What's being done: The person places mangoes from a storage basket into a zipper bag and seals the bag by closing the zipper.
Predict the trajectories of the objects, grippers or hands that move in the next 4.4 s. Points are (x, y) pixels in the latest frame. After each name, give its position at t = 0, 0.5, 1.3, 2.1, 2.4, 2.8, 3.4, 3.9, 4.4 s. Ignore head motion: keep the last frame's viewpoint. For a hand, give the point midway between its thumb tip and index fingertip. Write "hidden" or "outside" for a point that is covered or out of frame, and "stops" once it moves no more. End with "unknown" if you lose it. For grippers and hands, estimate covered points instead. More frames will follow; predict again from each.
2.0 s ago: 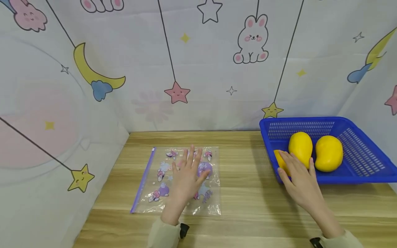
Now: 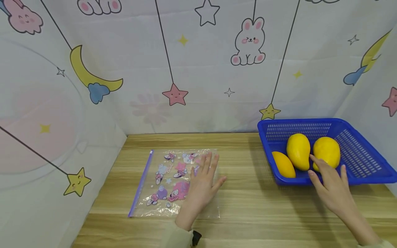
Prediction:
right hand: (304, 162) (314, 162) (329, 162) (343, 164) (350, 163) (358, 160) (374, 155) (375, 154) (371, 153)

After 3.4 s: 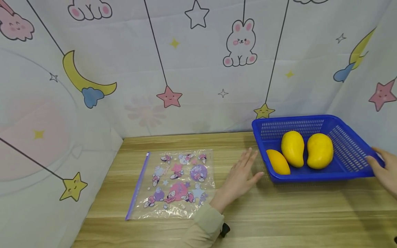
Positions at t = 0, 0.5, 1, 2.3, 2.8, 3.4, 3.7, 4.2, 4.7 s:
left hand: (256, 160) (259, 157) (263, 154) (268, 156) (268, 157) (267, 158) (265, 158) (263, 159) (261, 160)
right hand: (365, 150) (366, 149) (363, 148) (372, 152) (372, 154) (371, 152) (370, 154) (368, 155) (366, 155)

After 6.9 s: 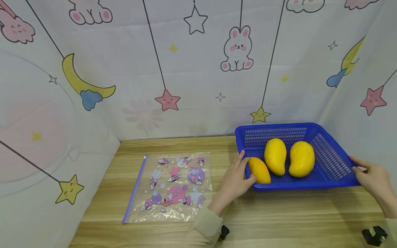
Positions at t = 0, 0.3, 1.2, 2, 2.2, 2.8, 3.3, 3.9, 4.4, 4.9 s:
blue plastic basket: (296, 157) (295, 157) (292, 159) (289, 161) (289, 161) (288, 162) stops
right hand: (348, 161) (347, 160) (343, 162) (341, 164) (342, 164) (340, 165) (338, 167) (339, 168) (338, 170) (338, 171)

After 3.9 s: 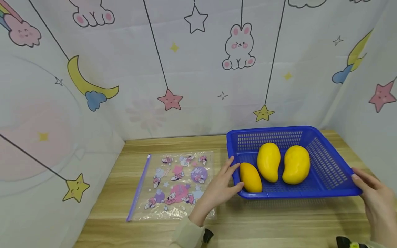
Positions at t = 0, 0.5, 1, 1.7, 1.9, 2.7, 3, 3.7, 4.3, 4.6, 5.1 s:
left hand: (237, 172) (232, 171) (223, 171) (213, 173) (207, 175) (196, 177) (194, 175) (188, 174) stops

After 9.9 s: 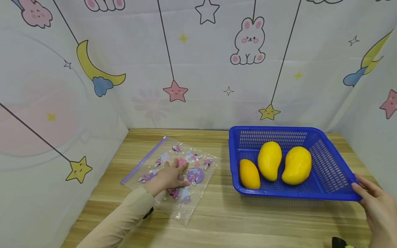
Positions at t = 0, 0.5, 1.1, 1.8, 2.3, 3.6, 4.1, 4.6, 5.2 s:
left hand: (186, 171) (185, 173) (184, 174) (183, 176) (182, 176) (180, 178) (180, 179) (179, 179) (186, 175)

